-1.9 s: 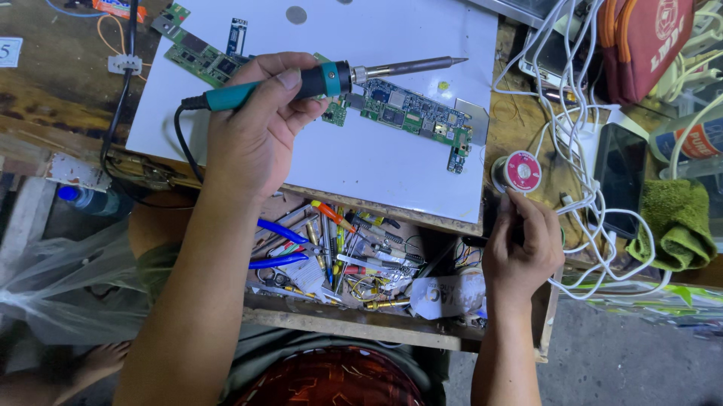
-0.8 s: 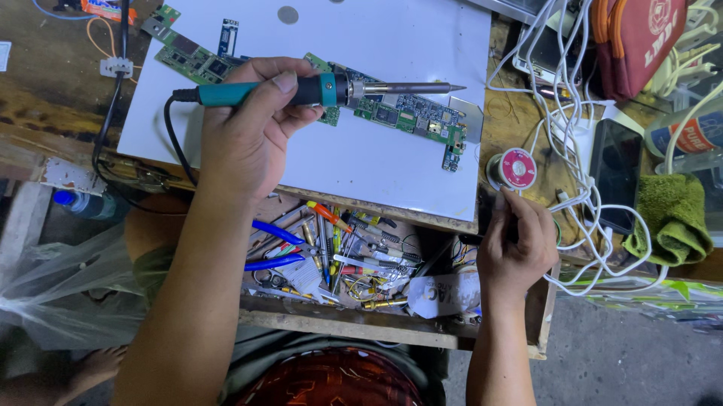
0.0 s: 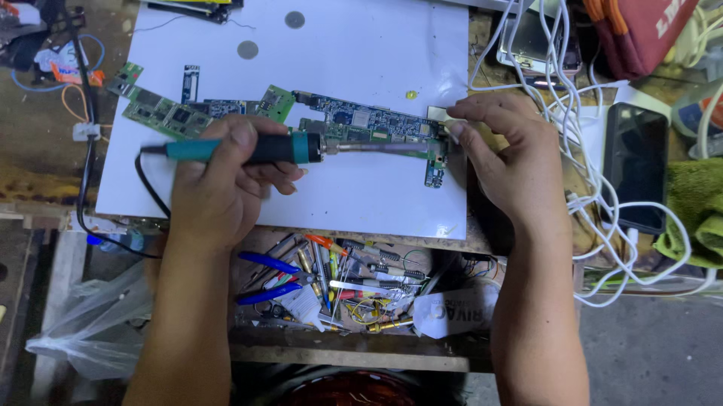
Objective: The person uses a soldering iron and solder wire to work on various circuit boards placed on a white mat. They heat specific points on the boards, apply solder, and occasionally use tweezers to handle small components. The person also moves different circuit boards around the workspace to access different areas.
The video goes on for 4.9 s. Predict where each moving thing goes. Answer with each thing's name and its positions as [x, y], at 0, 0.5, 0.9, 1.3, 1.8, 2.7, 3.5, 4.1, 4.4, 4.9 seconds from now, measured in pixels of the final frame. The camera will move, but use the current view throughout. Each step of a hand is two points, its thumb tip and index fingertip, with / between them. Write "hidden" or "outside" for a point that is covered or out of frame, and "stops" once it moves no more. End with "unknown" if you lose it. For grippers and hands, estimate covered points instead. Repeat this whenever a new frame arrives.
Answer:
teal-handled soldering iron: [294, 148] [288, 154] [301, 143] [292, 151] [296, 165] [295, 172] stops
long narrow green circuit board: [371, 136] [371, 136] [371, 136] [356, 133] [355, 144] [356, 151] stops
long blue L-shaped circuit board: [376, 118] [376, 118] [376, 118] [365, 115] [365, 121] [367, 131] stops
left hand: [238, 124]/[272, 129] [277, 155]/[276, 135] [290, 131]/[293, 127] [285, 129]/[279, 137] [288, 141]/[279, 154] [290, 148]/[279, 158] stops
right hand: [456, 125]/[456, 109] [462, 139]/[465, 128] [487, 117]/[488, 105] [453, 149]/[443, 121] [433, 161]/[437, 143] [423, 174]/[436, 158] stops

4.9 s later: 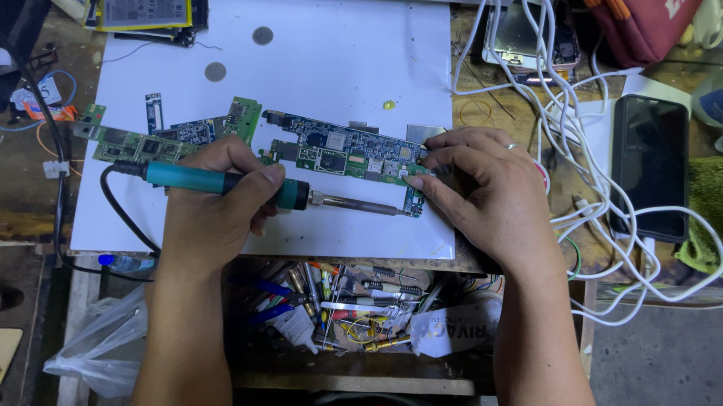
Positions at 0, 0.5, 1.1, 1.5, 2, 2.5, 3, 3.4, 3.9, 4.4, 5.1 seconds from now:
teal-handled soldering iron: [282, 193] [283, 194] [285, 194] [283, 195] [282, 196] [283, 199] [282, 197] [283, 201] [254, 200] outside hidden
long narrow green circuit board: [345, 164] [345, 165] [345, 165] [344, 165] [343, 165] [343, 165] [343, 165] [345, 166] [344, 165] [336, 162] [327, 166]
left hand: [276, 168]/[264, 184] [275, 168]/[263, 184] [278, 168]/[267, 186] [275, 169]/[264, 185] [274, 169]/[263, 186] [277, 173]/[264, 190] [273, 170]/[262, 189] [277, 171]/[264, 190] [235, 176]/[232, 190] outside [17, 148]/[32, 158]
right hand: [418, 183]/[432, 166] [418, 183]/[432, 166] [418, 184]/[432, 165] [418, 183]/[432, 166] [418, 183]/[432, 166] [425, 170]/[430, 161] [431, 167]/[431, 158] [431, 165]/[431, 157] [434, 166]/[433, 158] [426, 162]/[429, 148] [406, 184]/[423, 159]

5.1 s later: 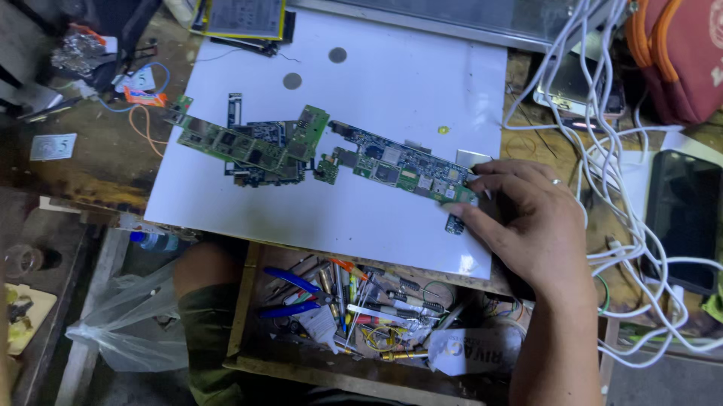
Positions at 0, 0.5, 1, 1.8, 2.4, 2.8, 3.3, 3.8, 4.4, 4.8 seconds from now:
teal-handled soldering iron: hidden hidden hidden [261, 155] [283, 169] [297, 175] [318, 182] [331, 188] stops
long narrow green circuit board: [398, 178] [409, 183] [483, 232] [445, 208] [433, 222] stops
left hand: [117, 114]/[124, 124] [100, 127]/[110, 136] outside/[40, 176] [212, 130]/[250, 144] [250, 137]/[273, 155] [267, 142]/[283, 158] [316, 160]/[302, 172] [332, 171]/[319, 180] stops
right hand: [461, 208]/[480, 189] [479, 202]/[500, 198] [516, 149]/[518, 129] [464, 115]/[465, 109] [480, 171]/[486, 164] [469, 207]/[468, 194] [463, 223]/[462, 205] stops

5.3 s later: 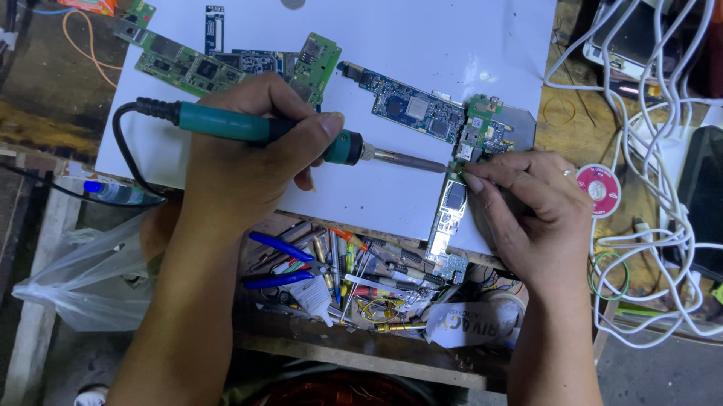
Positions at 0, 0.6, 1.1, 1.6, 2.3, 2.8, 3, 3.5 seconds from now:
right hand: [476, 182]/[477, 168] [481, 179]/[480, 168] [479, 180]/[479, 167] [478, 181]/[478, 167] [473, 182]/[473, 169] [509, 163]/[510, 153] [484, 191]/[496, 141] [429, 234]/[474, 142]

